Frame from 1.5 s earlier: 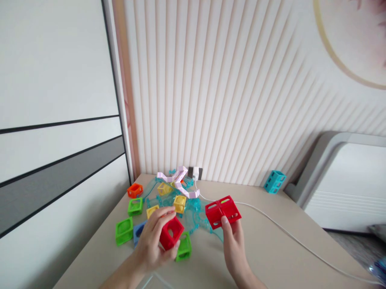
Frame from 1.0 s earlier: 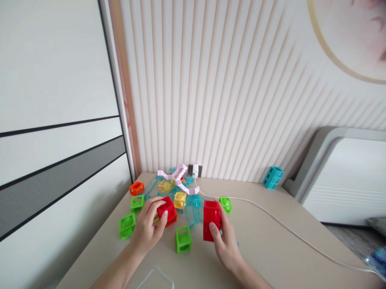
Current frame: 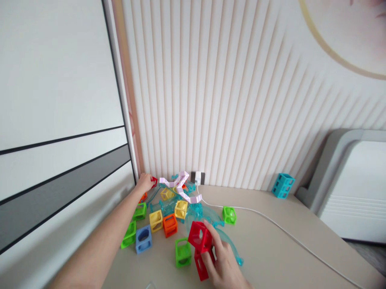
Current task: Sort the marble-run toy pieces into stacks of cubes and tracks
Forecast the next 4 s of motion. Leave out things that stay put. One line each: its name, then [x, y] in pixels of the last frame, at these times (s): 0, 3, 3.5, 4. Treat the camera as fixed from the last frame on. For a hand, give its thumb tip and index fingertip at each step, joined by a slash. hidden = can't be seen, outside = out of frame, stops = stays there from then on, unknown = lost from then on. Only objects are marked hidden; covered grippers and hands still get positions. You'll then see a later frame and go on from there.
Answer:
red cube: [200, 236] hidden [115, 263] [115, 263]
red cube: [204, 264] [208, 253] stops
teal cube: [286, 179] [251, 179] [204, 270] [219, 233]
teal cube: [283, 187] [239, 185] [186, 254] [205, 242]
teal cube: [280, 193] [227, 190] [161, 282] [124, 210]
right hand: [206, 248]/[203, 222] [245, 180]/[247, 182] [202, 277]/[207, 278] [217, 247]/[221, 243]

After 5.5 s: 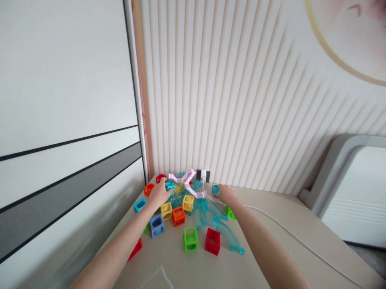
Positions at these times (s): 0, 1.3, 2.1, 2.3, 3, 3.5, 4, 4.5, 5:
red cube: [212, 241] [212, 241] [212, 241] [212, 241] [212, 241] [212, 241] [210, 237] [211, 226] [204, 226]
left hand: [171, 187]/[168, 181] [204, 244]/[212, 226] [202, 249]/[209, 241] [202, 249]/[209, 241] [203, 247]/[211, 241] [199, 235]/[211, 233] [200, 231]/[205, 231] [202, 233]/[207, 213] [194, 223]/[205, 212]
right hand: [214, 191]/[216, 187] [238, 206]/[234, 201] [240, 207]/[236, 207] [240, 206]/[235, 206] [239, 208]/[235, 207] [235, 209]/[231, 209] [211, 245]/[206, 235] [218, 226]/[214, 227] [215, 230]/[208, 229]

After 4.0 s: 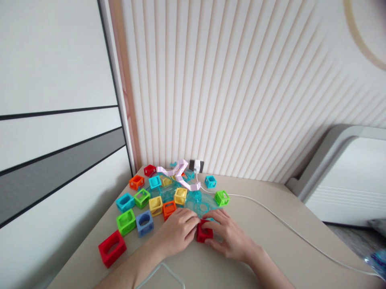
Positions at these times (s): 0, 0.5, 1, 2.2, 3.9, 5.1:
red cube: [204, 231] [206, 220] [199, 221] [199, 222] [207, 216] [206, 218]
left hand: [194, 226]/[200, 226] [197, 229]/[202, 207] [187, 219]/[200, 207] [191, 220]/[193, 222] unknown
right hand: [206, 242]/[201, 230] [214, 221]/[210, 221] [211, 225]/[204, 224] [205, 231]/[204, 223] [214, 224]/[209, 211] [213, 225]/[207, 212]

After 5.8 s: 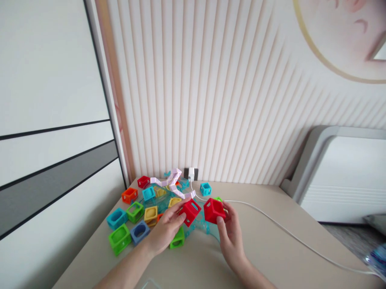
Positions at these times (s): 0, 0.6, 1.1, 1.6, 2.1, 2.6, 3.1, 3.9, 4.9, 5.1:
red cube: [189, 212] [194, 232] [188, 228] [192, 241] [188, 230] [188, 224] [190, 226] [190, 222] [191, 225] [192, 225]
red cube: [214, 211] [207, 210] [204, 213] [199, 219] [193, 211] [197, 216] [194, 228] [190, 230] stops
left hand: [185, 212]/[189, 199] [186, 227]/[190, 206] [183, 220]/[189, 205] [195, 244]/[197, 211] [190, 234]/[188, 203] [189, 234]/[188, 211] [188, 236]/[186, 211] [189, 237]/[185, 214] [185, 236]/[186, 210] [185, 235]/[186, 210]
right hand: [220, 216]/[221, 204] [216, 211]/[212, 205] [210, 214]/[208, 211] [206, 218]/[203, 210] [199, 223]/[201, 203] [199, 232]/[204, 209] [198, 236]/[201, 214] [197, 236]/[197, 214] [194, 235]/[196, 215] [194, 235]/[197, 216]

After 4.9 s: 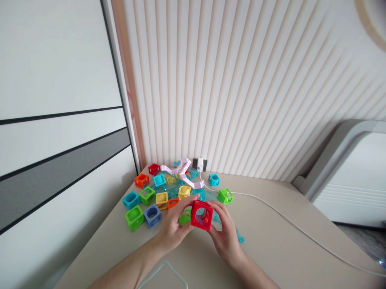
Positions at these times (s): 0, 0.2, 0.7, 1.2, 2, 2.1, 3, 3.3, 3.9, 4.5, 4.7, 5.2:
red cube: [154, 169] [154, 169] [154, 169] [154, 169] [155, 169] [153, 169] [156, 164] [157, 164] [152, 152] [193, 207] [197, 216] [201, 224]
red cube: [203, 212] [203, 212] [201, 219] [201, 219] [198, 224] [199, 225] [197, 225] [196, 225] [200, 222] [218, 199] [217, 200] [212, 205]
red cube: [201, 216] [202, 216] [203, 202] [203, 203] [200, 209] [200, 209] [198, 210] [197, 211] [201, 206] [231, 191] [229, 191] [224, 193]
left hand: [196, 221]/[197, 198] [196, 221]/[197, 198] [197, 215]/[196, 201] [198, 216]/[196, 202] [154, 171]/[154, 172] [156, 169]/[155, 167] [158, 165]/[153, 167] [162, 171]/[156, 167] [156, 153]/[151, 148] [195, 196]/[201, 198] [202, 207]/[203, 205] [205, 220]/[201, 200]
right hand: [204, 222]/[207, 204] [204, 222]/[207, 204] [208, 220]/[204, 202] [206, 218]/[205, 204] [205, 227]/[207, 210] [206, 227]/[207, 210] [204, 227]/[206, 211] [203, 229]/[206, 211] [207, 222]/[208, 207] [231, 201]/[225, 197] [230, 201]/[223, 198] [224, 204]/[218, 199]

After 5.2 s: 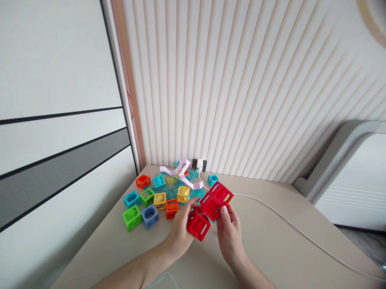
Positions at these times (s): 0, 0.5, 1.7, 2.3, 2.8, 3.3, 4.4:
red cube: [198, 225] [191, 222] [188, 223] [189, 222] [186, 219] [186, 222] [196, 225]
red cube: [210, 206] [203, 209] [202, 210] [202, 209] [202, 209] [201, 211] [207, 212]
red cube: [222, 194] [216, 197] [214, 198] [215, 197] [217, 200] [216, 201] [220, 198]
left hand: [203, 221]/[199, 200] [201, 216]/[199, 199] [202, 216]/[202, 212] [198, 215]/[193, 199] [198, 214]/[193, 212] [199, 214]/[192, 214] [204, 224]/[198, 205]
right hand: [222, 205]/[216, 200] [215, 209]/[207, 203] [215, 209]/[208, 205] [207, 218]/[200, 209] [205, 219]/[199, 214] [205, 221]/[197, 217] [209, 226]/[205, 210]

